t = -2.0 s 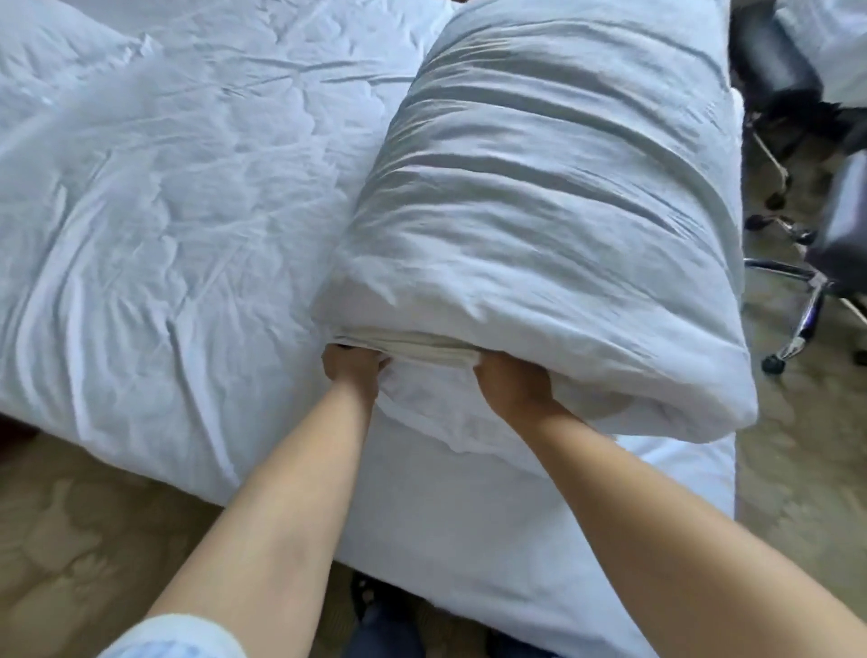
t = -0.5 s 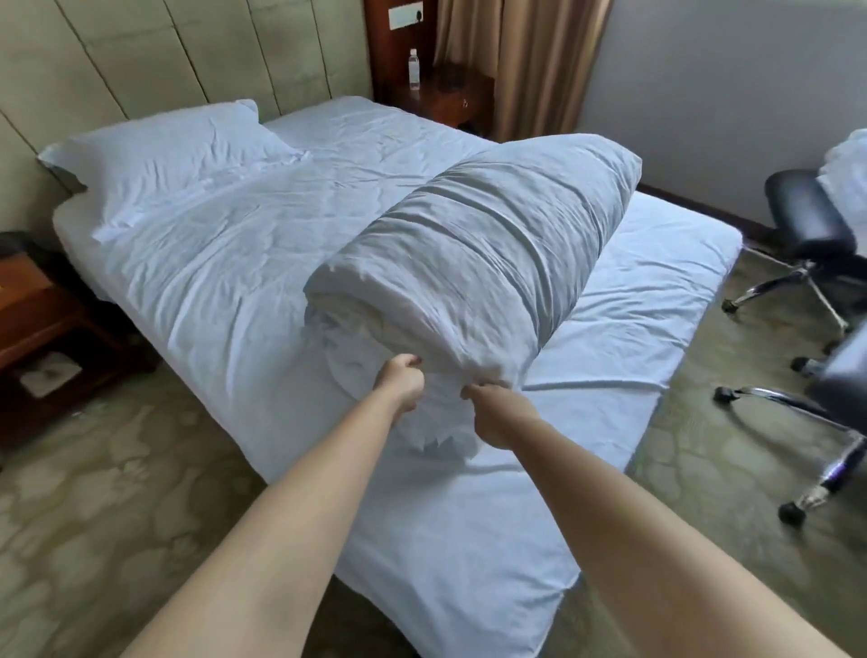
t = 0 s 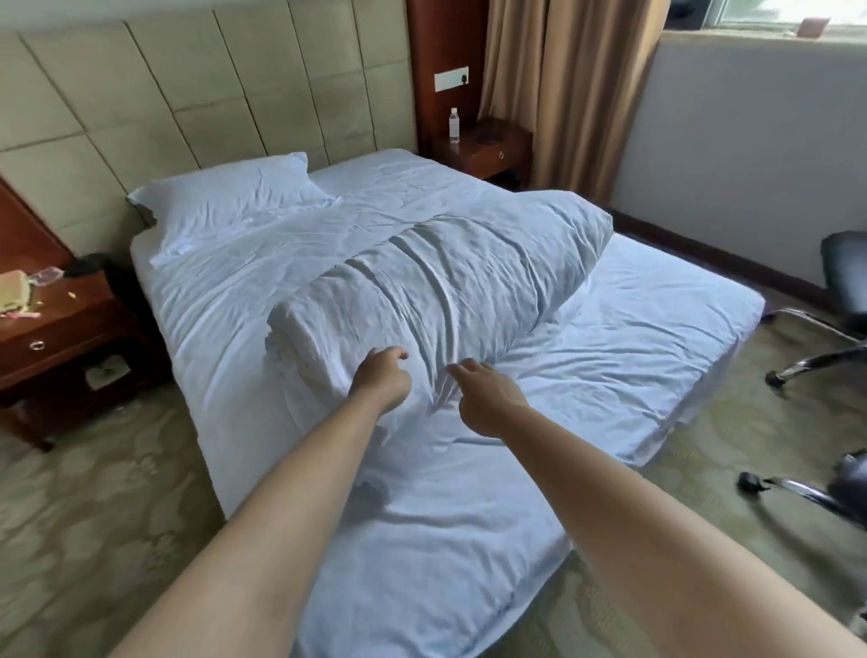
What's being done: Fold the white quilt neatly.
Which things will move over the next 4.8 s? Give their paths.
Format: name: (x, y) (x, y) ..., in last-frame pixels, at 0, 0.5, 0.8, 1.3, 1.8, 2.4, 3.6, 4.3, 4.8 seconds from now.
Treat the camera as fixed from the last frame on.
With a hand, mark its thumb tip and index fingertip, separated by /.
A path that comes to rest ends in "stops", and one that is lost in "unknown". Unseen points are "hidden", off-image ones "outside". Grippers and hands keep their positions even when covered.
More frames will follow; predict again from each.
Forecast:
white folded quilt: (440, 292) (460, 282) (468, 285) (481, 272) (497, 260) (487, 259) (454, 316) (460, 306) (456, 309)
left hand: (394, 372)/(403, 353) (454, 307)/(451, 292) (491, 267)/(477, 254) (520, 258)/(503, 240) (545, 274)/(523, 254) (491, 256)/(477, 247) (448, 332)/(427, 319) (479, 281)/(461, 281) (490, 289)/(473, 276)
right hand: (471, 393)/(448, 367) (504, 306)/(489, 286) (524, 272)/(510, 242) (578, 256)/(542, 247) (573, 244)/(557, 246) (511, 233)/(493, 232) (460, 316)/(446, 298) (498, 265)/(480, 247) (511, 277)/(502, 255)

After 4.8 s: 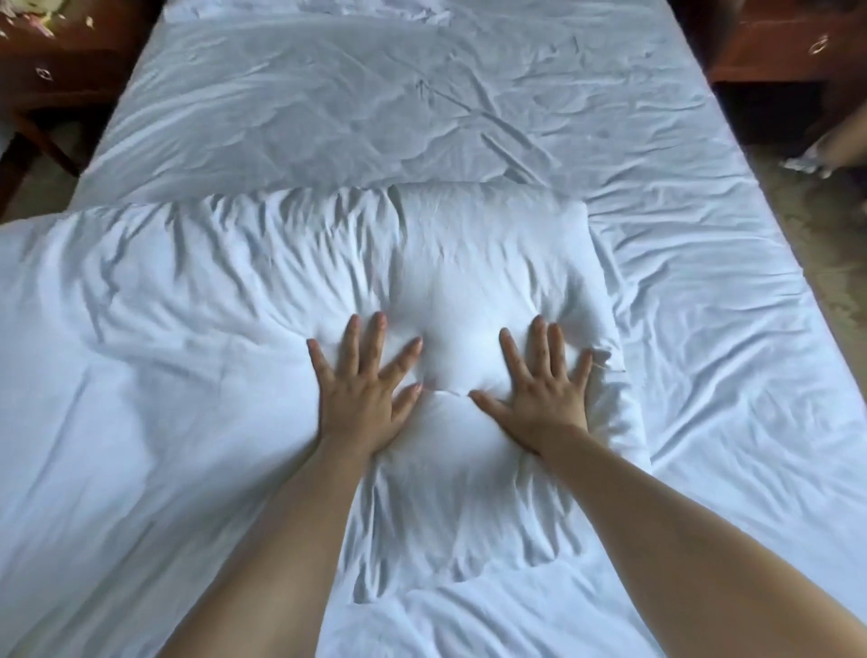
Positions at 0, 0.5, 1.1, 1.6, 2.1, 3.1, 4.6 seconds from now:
white folded quilt: (291, 400) (292, 382) (251, 437) (233, 437) (292, 409) (146, 530) (0, 382)
left hand: (416, 385)/(412, 335) (413, 381)/(410, 338) (370, 499)/(370, 438) (166, 439)/(171, 376) (99, 411)/(74, 367) outside outside
right hand: (473, 389)/(507, 325) (466, 384)/(496, 329) (428, 497)/(443, 423) (231, 484)/(242, 404) (164, 463)/(177, 392) outside/(32, 554) outside/(15, 333)

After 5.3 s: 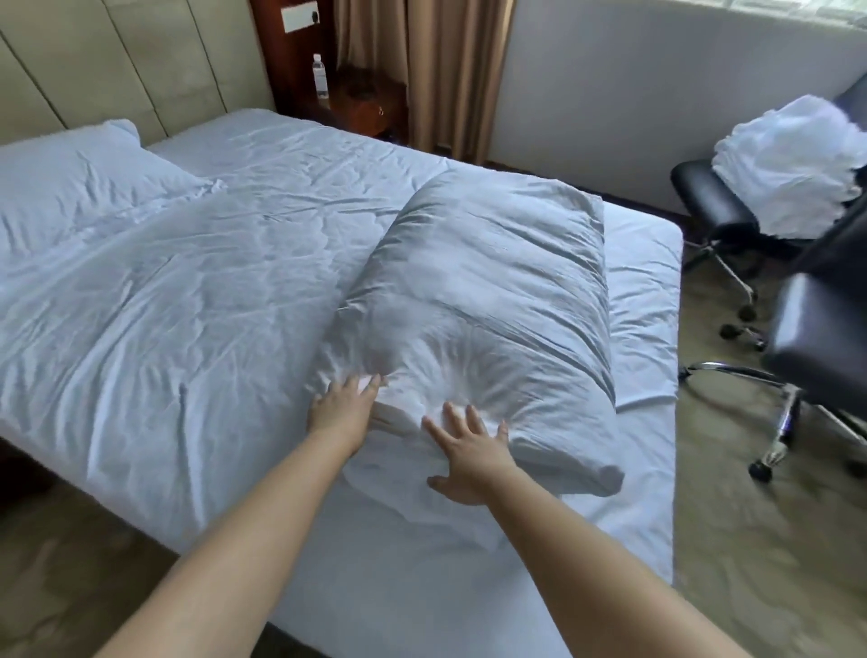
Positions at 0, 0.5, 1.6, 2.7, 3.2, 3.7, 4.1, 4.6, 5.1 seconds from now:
white folded quilt: (488, 319) (484, 325) (480, 295) (383, 294) (324, 308) (373, 309) (370, 314) (319, 304) (356, 332)
left hand: (355, 412)/(372, 372) (319, 408)/(336, 385) (372, 357)/(341, 341) (281, 356)/(284, 352) (211, 347)/(216, 340) (191, 354)/(237, 369) (226, 350)/(230, 367) (225, 306)/(242, 319) (266, 333)/(270, 348)
right hand: (427, 475)/(424, 411) (391, 407)/(390, 362) (380, 368)/(409, 333) (287, 349)/(350, 330) (244, 322)/(272, 293) (273, 337)/(293, 318) (270, 337)/(292, 318) (197, 337)/(250, 342) (231, 378)/(255, 356)

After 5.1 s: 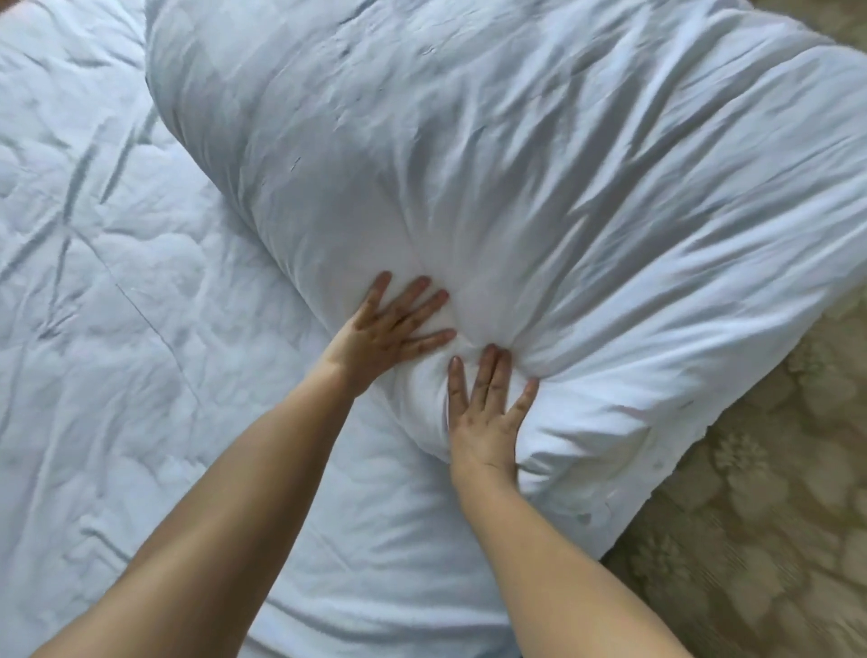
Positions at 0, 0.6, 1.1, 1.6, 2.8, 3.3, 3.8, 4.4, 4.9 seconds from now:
white folded quilt: (515, 163) (523, 174) (538, 199) (432, 366) (462, 364) (408, 407) (259, 540) (238, 590) (216, 426)
left hand: (381, 353)/(457, 327) (409, 314)/(426, 310) (344, 399)/(357, 397) (262, 502)/(296, 489) (289, 528)/(330, 496) (243, 549)/(237, 568) (71, 638)/(114, 617) outside/(33, 649) (88, 645)/(26, 656)
right hand: (463, 409)/(464, 351) (474, 382)/(458, 385) (458, 427)/(451, 444) (350, 619)/(362, 626) (346, 614)/(343, 543) (338, 627)/(340, 601) outside outside/(63, 656) outside

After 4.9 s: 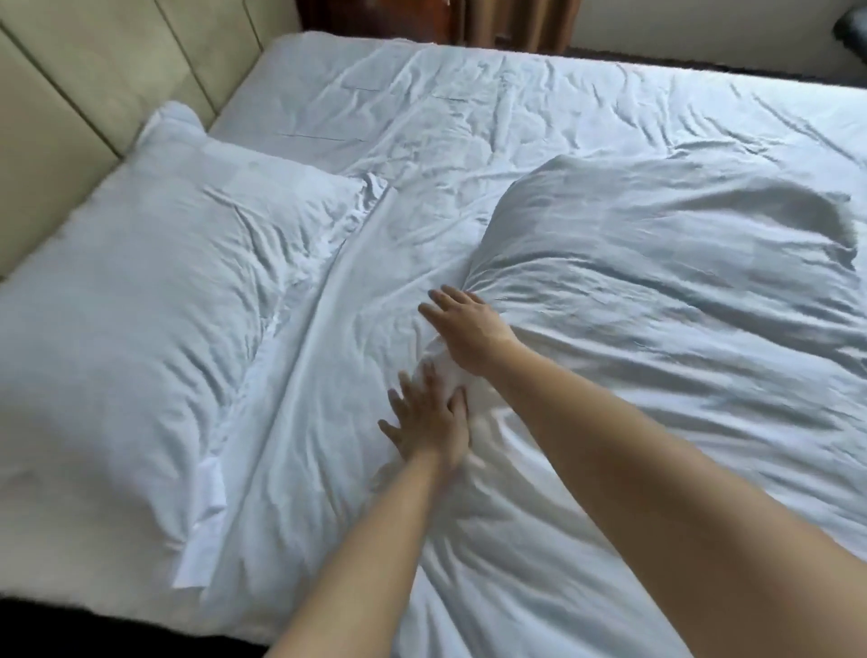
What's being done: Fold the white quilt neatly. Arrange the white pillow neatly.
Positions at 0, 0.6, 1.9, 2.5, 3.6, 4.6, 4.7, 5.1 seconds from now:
white folded quilt: (664, 373) (588, 348) (548, 353) (550, 346) (354, 281) (386, 370) (403, 398) (415, 435)
left hand: (457, 387)/(421, 358) (479, 420)/(387, 399) (423, 412)/(423, 441) (406, 397)/(401, 412) (181, 339)/(178, 359) (292, 495)/(269, 446) (320, 541)/(302, 488) outside
right hand: (447, 322)/(420, 299) (467, 382)/(425, 366) (413, 390)/(437, 372) (402, 356)/(435, 360) (186, 298)/(212, 304) (326, 429)/(312, 383) (350, 488)/(338, 429) outside/(315, 602)

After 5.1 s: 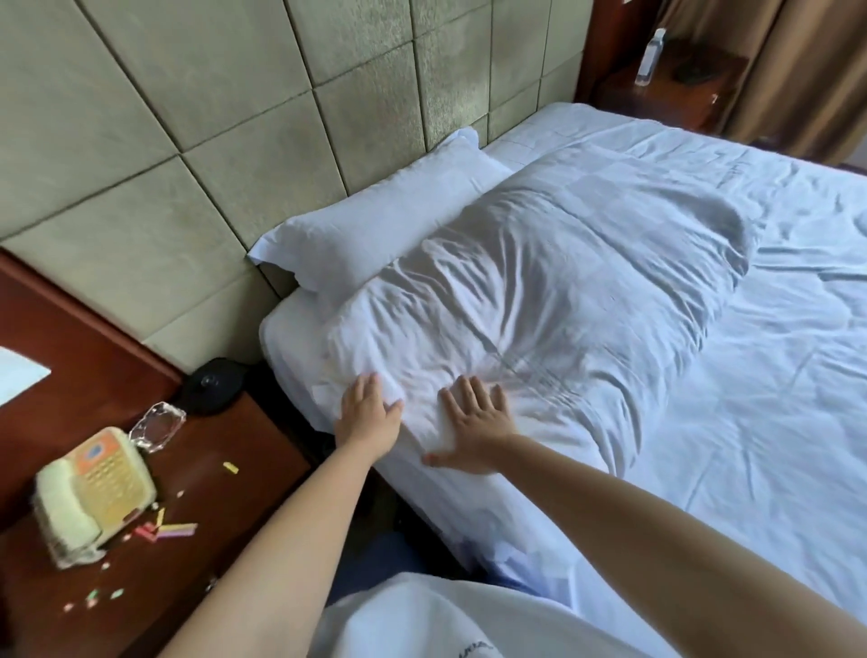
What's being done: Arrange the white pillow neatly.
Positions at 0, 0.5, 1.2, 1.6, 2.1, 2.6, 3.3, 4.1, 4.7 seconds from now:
white folded quilt: (542, 319) (533, 312) (470, 279) (473, 292) (500, 282) (523, 267) (574, 262) (576, 271) (551, 243)
left hand: (400, 395)/(372, 370) (361, 360)/(383, 388) (346, 309)/(346, 297) (344, 329)/(319, 284) (438, 302)/(446, 277) (516, 260)/(527, 230) (581, 197)/(593, 179) (573, 206)/(580, 197) (464, 195)/(469, 183)
right hand: (422, 455)/(444, 383) (387, 409)/(397, 361) (361, 300)/(381, 272) (378, 318)/(399, 288) (471, 294)/(493, 271) (528, 259)/(556, 241) (611, 205)/(634, 187) (599, 218)/(614, 211) (485, 194)/(498, 179)

